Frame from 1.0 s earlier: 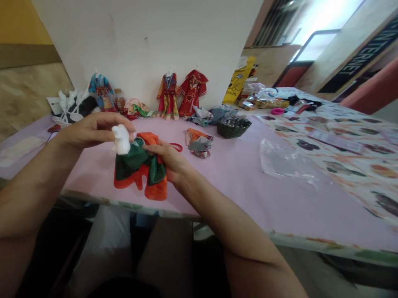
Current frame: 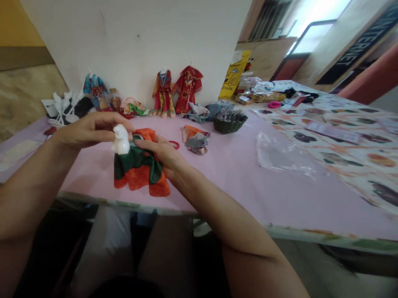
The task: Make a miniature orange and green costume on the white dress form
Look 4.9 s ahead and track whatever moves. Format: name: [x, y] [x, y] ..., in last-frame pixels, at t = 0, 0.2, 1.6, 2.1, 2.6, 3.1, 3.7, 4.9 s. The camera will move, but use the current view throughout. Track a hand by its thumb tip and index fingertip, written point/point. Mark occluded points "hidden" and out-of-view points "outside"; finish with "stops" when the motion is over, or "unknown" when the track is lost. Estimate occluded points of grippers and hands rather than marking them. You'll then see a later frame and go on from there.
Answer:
white dress form with green and orange skirt: [136, 158] [137, 154] [145, 156] [143, 156] [133, 151] [124, 146] [115, 139] [129, 134]
left hand: [119, 136]/[130, 132] [115, 135]/[126, 131] [133, 155]/[136, 150] [127, 154]/[133, 151] [112, 145]/[119, 137] [107, 131]/[111, 121] [103, 115]/[101, 107] [124, 107]/[121, 101]

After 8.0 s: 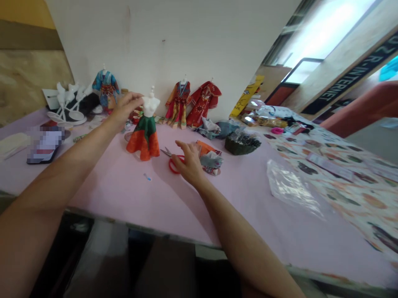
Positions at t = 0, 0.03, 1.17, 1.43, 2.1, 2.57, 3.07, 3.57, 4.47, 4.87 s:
grey patterned miniature garment: [211, 161] [211, 161] [211, 161] [209, 163] [233, 162] [230, 155] [212, 156] [209, 159] [209, 170] [210, 168]
left hand: [143, 100]/[141, 100] [142, 99]/[140, 100] [120, 128]/[122, 125] [120, 129]/[123, 127] [130, 135]/[131, 131] [119, 128]/[121, 121] [181, 168]/[186, 151] [198, 166]/[192, 165] [178, 165]/[178, 167] [188, 167]/[187, 166]
right hand: [173, 154]/[172, 142] [173, 155]/[172, 143] [205, 150]/[206, 145] [217, 161]/[215, 157] [242, 154]/[234, 150] [239, 141]/[236, 138] [215, 140]/[215, 136] [210, 141]/[209, 137] [211, 157]/[208, 155] [211, 157]/[206, 153]

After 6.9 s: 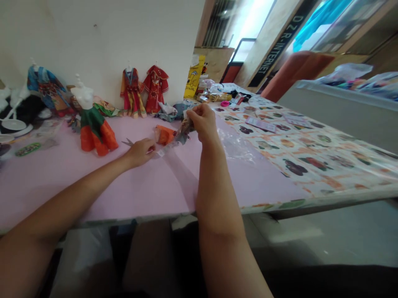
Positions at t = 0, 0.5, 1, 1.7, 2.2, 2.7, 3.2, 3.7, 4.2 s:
grey patterned miniature garment: [182, 132] [179, 133] [193, 125] [177, 141] [174, 135] [176, 137] [151, 140] [158, 136] [146, 154]
small white patterned fabric piece: [160, 152] [170, 153] [142, 156] [111, 154] [98, 149] [97, 149] [129, 149] hidden hidden
left hand: [152, 152]/[152, 153] [173, 154]/[171, 151] [145, 155]/[143, 154] [108, 153]/[108, 149] [93, 143]/[95, 142] [95, 142]/[96, 142] [141, 149]/[139, 142] [150, 139]/[152, 139] [144, 146]/[146, 145]
right hand: [187, 112]/[191, 112] [178, 109]/[188, 110] [198, 98]/[199, 102] [175, 122]/[179, 117] [174, 113]/[180, 119] [169, 111]/[175, 110] [163, 101]/[160, 119] [161, 103]/[164, 128] [159, 123]/[165, 133]

